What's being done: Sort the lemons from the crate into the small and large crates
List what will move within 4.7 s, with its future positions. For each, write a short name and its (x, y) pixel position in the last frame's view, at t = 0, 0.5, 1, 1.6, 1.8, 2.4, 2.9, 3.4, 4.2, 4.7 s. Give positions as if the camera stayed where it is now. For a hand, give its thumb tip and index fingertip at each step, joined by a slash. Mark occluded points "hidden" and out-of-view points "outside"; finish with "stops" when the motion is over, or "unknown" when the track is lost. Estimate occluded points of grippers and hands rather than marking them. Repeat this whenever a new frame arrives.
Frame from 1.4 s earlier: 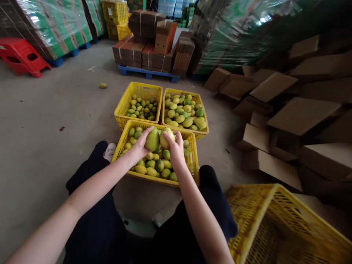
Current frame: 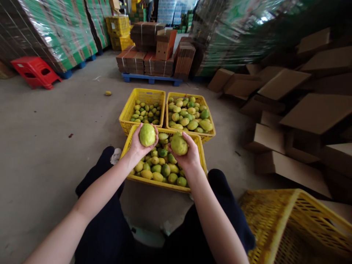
large green lemon: (147, 135) (149, 137) (152, 140) (151, 139) (150, 139) (154, 144) (140, 131) (130, 129) (170, 156) hidden
medium yellow-green lemon: (179, 144) (176, 145) (174, 147) (174, 148) (175, 148) (180, 151) (162, 158) hidden hidden hidden
left hand: (144, 124)/(151, 123) (145, 129)/(153, 126) (149, 132)/(158, 130) (150, 127)/(149, 129) (146, 130)/(153, 130) (153, 126)/(158, 132) (135, 124)/(142, 118) (123, 124)/(129, 118) (173, 146)/(174, 147) unknown
right hand: (181, 132)/(179, 135) (179, 136)/(173, 137) (177, 138)/(172, 138) (175, 136)/(176, 138) (177, 137)/(172, 137) (186, 138)/(175, 137) (160, 152)/(160, 153) (152, 119)/(151, 119) (225, 146)/(230, 145) (237, 151)/(239, 152)

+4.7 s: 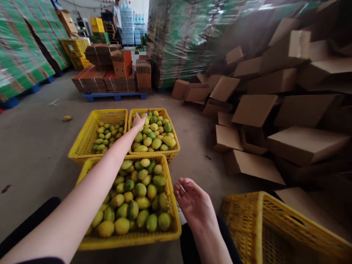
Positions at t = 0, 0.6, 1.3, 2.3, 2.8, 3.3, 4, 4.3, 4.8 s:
large bumpy yellow lemon: hidden hidden hidden (109, 179) (115, 188) (145, 184) (156, 183) (143, 190) (101, 215)
small yellow lemon: hidden hidden hidden hidden hidden hidden (113, 201) (105, 194) (78, 203)
right hand: (183, 181)/(187, 182) (166, 181)/(170, 178) (158, 186)/(162, 183) (150, 187)/(153, 182) (123, 175)/(118, 177) (156, 165)/(137, 170) (169, 161)/(148, 165) (153, 171)/(137, 173) (84, 224)/(102, 196)

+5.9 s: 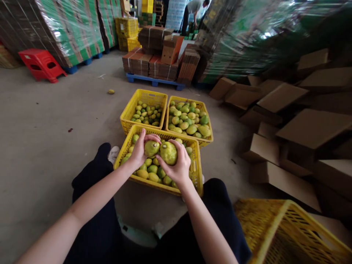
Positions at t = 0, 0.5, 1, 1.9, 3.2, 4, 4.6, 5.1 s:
large bumpy yellow lemon: (168, 153) hidden hidden (156, 149) (152, 146) (154, 147) (151, 143) (152, 143)
small yellow lemon: (151, 148) (155, 143) (147, 140) (161, 137) (169, 146) (169, 146) (167, 146) (174, 140)
left hand: (145, 126)/(155, 141) (152, 135)/(159, 135) (145, 135)/(155, 135) (149, 131)/(161, 135) (154, 135)/(160, 138) (157, 136)/(162, 140) (152, 128)/(157, 134) (148, 128)/(161, 128)

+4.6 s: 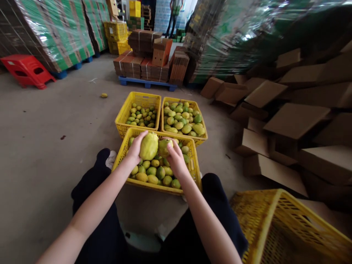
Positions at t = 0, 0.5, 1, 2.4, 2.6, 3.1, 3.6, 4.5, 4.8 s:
large bumpy yellow lemon: (149, 146) (149, 146) (147, 152) (162, 150) (162, 151) (165, 152) (170, 150) (175, 143) (177, 146)
small yellow lemon: (164, 147) (171, 141) (157, 142) (145, 147) (146, 151) (147, 150) (151, 144) (156, 139) (158, 137)
right hand: (165, 144)/(163, 140) (166, 141)/(168, 133) (138, 164)/(148, 138) (156, 157)/(166, 142) (156, 156)/(164, 143) (167, 142)/(166, 143) (176, 143)/(168, 143) (172, 147)/(182, 134) (186, 142)/(179, 138)

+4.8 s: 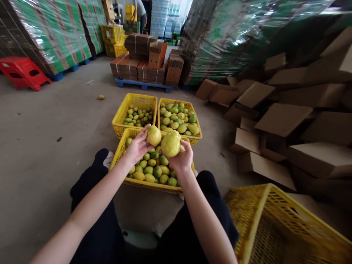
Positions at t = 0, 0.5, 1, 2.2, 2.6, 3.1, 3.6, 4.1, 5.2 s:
large bumpy yellow lemon: (171, 144) (171, 148) (167, 149) (173, 142) (166, 140) (173, 144) (174, 149) (172, 146) (184, 143)
small yellow lemon: (153, 136) (144, 140) (146, 140) (148, 135) (146, 136) (147, 141) (151, 143) (152, 141) (146, 126)
left hand: (148, 133)/(150, 126) (142, 131)/(150, 132) (142, 133)/(150, 132) (147, 134)/(149, 131) (150, 144)/(146, 131) (143, 136)/(152, 135) (147, 138)/(156, 139) (153, 141)/(152, 136) (144, 125)/(148, 129)
right hand: (179, 140)/(173, 136) (176, 142)/(170, 138) (171, 142)/(165, 140) (179, 136)/(171, 136) (158, 146)/(168, 133) (178, 137)/(167, 137) (178, 147)/(167, 143) (179, 142)/(170, 140) (190, 138)/(183, 137)

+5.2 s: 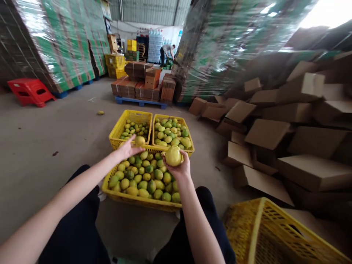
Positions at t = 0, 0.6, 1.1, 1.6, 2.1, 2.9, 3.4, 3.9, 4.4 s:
large bumpy yellow lemon: (173, 155) (169, 180) (183, 132) (179, 135) stops
left hand: (138, 139)/(142, 142) (136, 163)/(140, 163) (132, 163)/(136, 162) (135, 160)/(137, 160) (136, 154)/(138, 155) (140, 154)/(143, 157) (131, 186)/(131, 185) (120, 180)/(119, 178) (122, 181)/(122, 175)
right hand: (179, 151)/(172, 150) (172, 171)/(169, 174) (179, 134)/(185, 132) (173, 148)/(177, 146) (154, 179)/(161, 167) (154, 187)/(156, 179) (153, 190)/(153, 188) stops

